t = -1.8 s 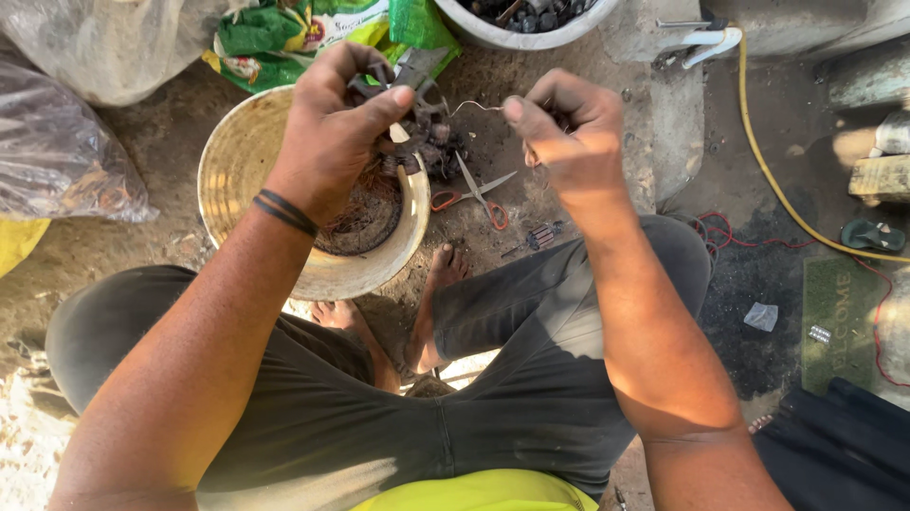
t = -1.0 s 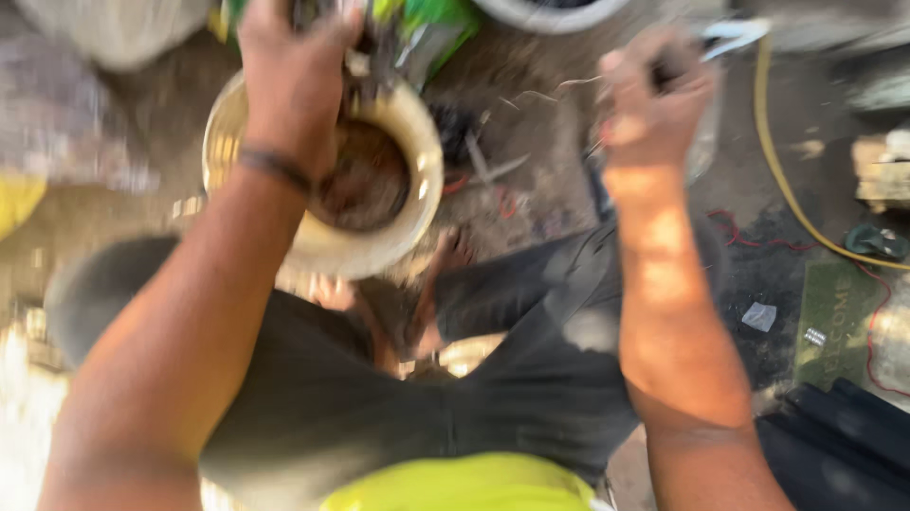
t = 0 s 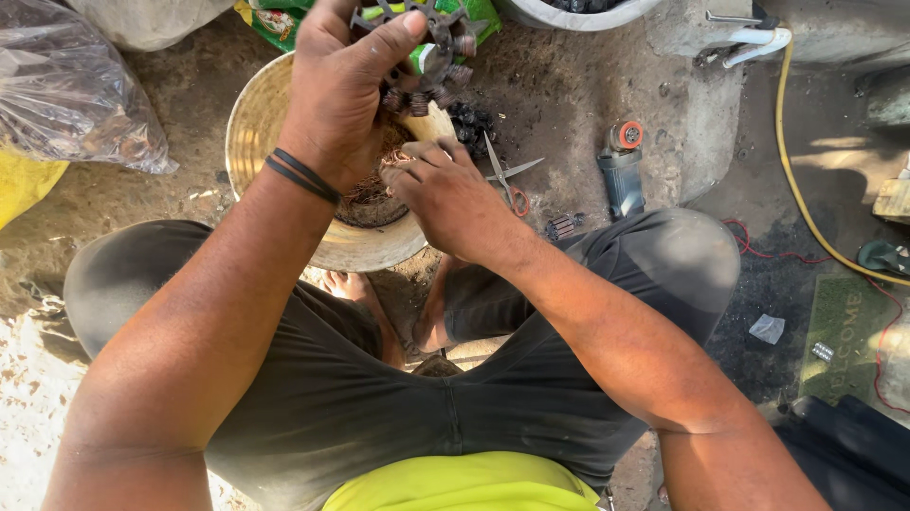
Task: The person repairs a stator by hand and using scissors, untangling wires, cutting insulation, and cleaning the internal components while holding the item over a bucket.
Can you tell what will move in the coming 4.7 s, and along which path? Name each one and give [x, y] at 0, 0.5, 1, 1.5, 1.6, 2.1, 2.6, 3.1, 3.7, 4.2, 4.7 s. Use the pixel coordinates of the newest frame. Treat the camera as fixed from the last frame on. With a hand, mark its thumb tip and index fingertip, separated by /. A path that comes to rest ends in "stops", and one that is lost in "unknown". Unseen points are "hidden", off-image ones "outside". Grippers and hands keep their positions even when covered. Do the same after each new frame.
round metal stator with copper coils: [417, 51] [426, 68] [435, 65] [439, 55] [448, 54] [503, 63] [469, 87] [464, 89] [468, 97] [468, 102] [472, 79]
left hand: [411, 25]/[405, 0] [422, 45]/[417, 22] [385, 10]/[418, 10] outside [376, 0]/[434, 4] [479, 113]/[457, 17] [480, 76]/[449, 70] [486, 97]/[470, 66] [471, 92]/[468, 76] [471, 95]/[464, 80] [487, 95]/[475, 67]
right hand: [419, 196]/[388, 167] [399, 197]/[387, 185] [402, 184]/[400, 168] [490, 86]/[495, 51] [493, 82]/[492, 58] [555, 57]/[527, 37] [537, 66]/[511, 76] [515, 82]/[509, 76] [512, 79]/[506, 75] [522, 81]/[508, 77] [510, 93]/[513, 71]

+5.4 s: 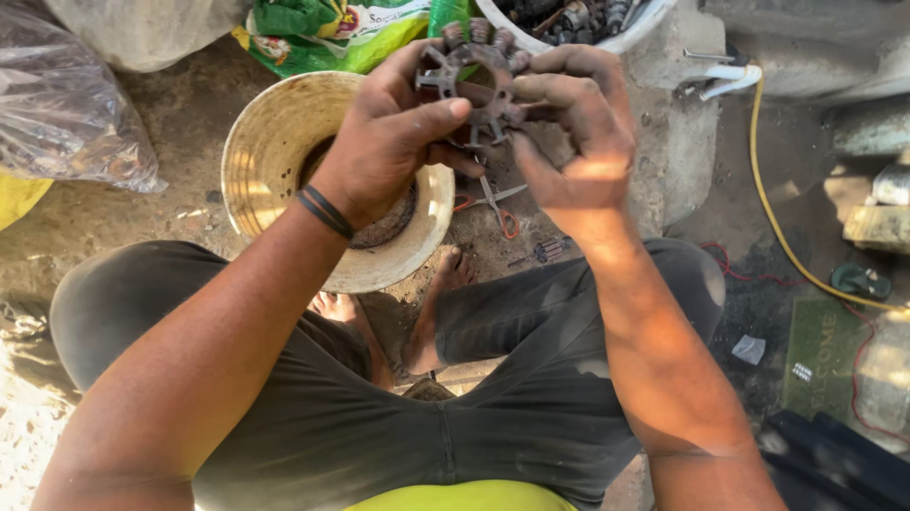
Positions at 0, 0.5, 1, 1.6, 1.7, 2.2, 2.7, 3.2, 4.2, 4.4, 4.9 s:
round metal stator with copper coils: [473, 85] [475, 107] [480, 110] [479, 114] [480, 114] [483, 112] [487, 109] [482, 109] [486, 95] [483, 77] [494, 64]
left hand: [460, 102]/[467, 43] [481, 111]/[482, 82] [495, 131]/[497, 106] [497, 131]/[482, 97] [496, 130]/[479, 95] [491, 121]/[486, 95] [496, 125]/[494, 92] [490, 122]/[494, 87] [439, 66]/[472, 93] [439, 80]/[479, 91] [465, 108]/[496, 76]
right hand: [514, 123]/[522, 87] [504, 145]/[520, 98] [506, 126]/[521, 86] [507, 119]/[515, 87] [506, 119]/[513, 88] [512, 119]/[531, 77] [503, 123]/[521, 83] [497, 128]/[513, 104] [509, 119]/[529, 101] [514, 123]/[520, 109] [540, 112]/[559, 46]

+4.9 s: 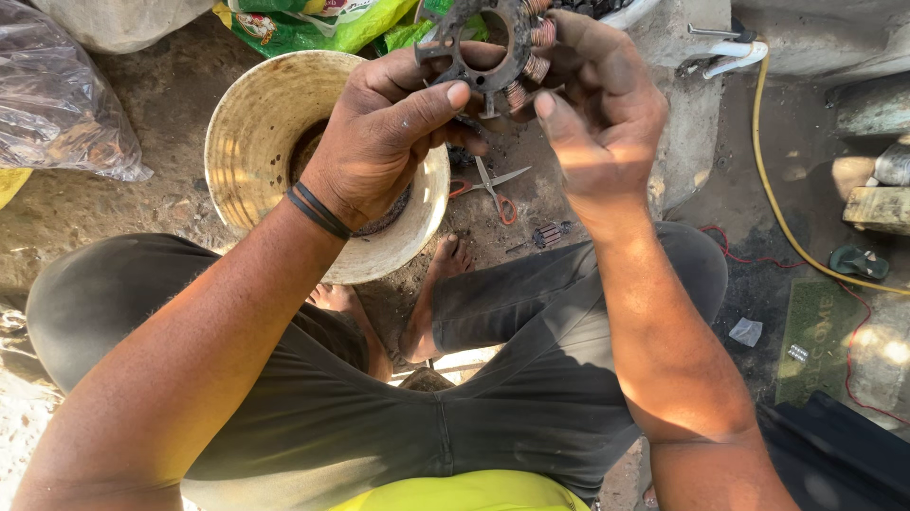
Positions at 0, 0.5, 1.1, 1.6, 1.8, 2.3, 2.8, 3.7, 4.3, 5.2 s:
round metal stator with copper coils: [486, 43] [464, 81] [438, 60] [440, 50] [443, 64] [495, 79] [479, 94] [461, 117] [482, 176] [476, 151]
orange-handled scissors: [488, 185] [488, 185] [488, 185] [447, 179] [462, 166] [615, 92] [619, 110] [620, 144] [657, 139] [674, 140]
left hand: [456, 91]/[489, 56] [470, 112]/[482, 57] [445, 77]/[442, 32] [443, 71]/[445, 16] [442, 80]/[445, 35] [509, 144]/[482, 82] [498, 127]/[506, 32] [505, 139]/[518, 82] [515, 217]/[533, 169] [505, 174]/[509, 134]
right hand: [537, 93]/[556, 21] [525, 96]/[544, 41] [470, 167]/[490, 149] [477, 198]/[488, 183] [486, 158]/[504, 148] [555, 70]/[532, 46] [548, 80]/[535, 53] [556, 136]/[581, 132] [586, 166]/[607, 160] [541, 153]/[555, 147]

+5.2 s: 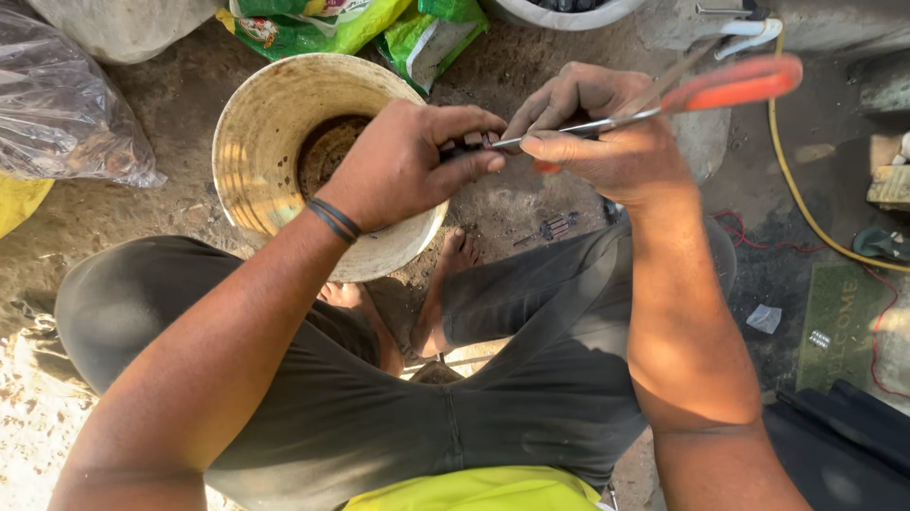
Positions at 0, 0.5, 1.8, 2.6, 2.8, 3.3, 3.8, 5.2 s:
round metal stator with copper coils: [469, 145] [473, 156] [449, 91] [436, 84] [440, 83] [438, 94] [441, 104] [431, 88]
orange-handled scissors: [611, 124] [602, 103] [597, 100] [629, 108] [632, 107] [619, 90] [599, 91] [623, 86]
left hand: [499, 165]/[501, 126] [509, 180]/[510, 134] [455, 84]/[477, 64] [444, 89]/[456, 57] [449, 93]/[462, 66] [449, 103]/[466, 65] [448, 107]/[465, 84] [450, 93]/[452, 68]
right hand: [533, 143]/[547, 137] [535, 131]/[564, 134] [541, 69]/[539, 40] [562, 85]/[563, 86] [558, 92]/[563, 89] [561, 94]/[559, 97] [565, 94]/[549, 97] [551, 72]/[552, 70]

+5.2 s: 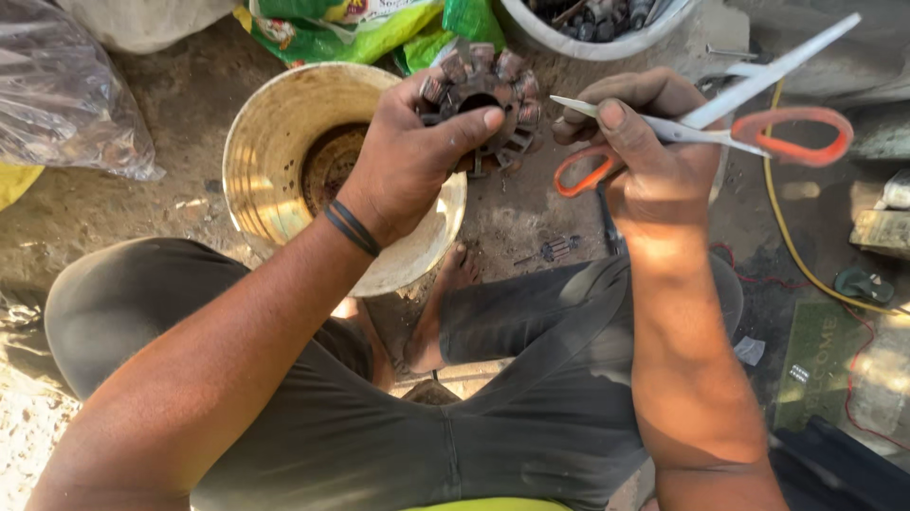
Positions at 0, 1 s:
orange-handled scissors: [680, 131] [584, 175]
right hand: [609, 109]/[606, 105] [521, 128]/[532, 126]

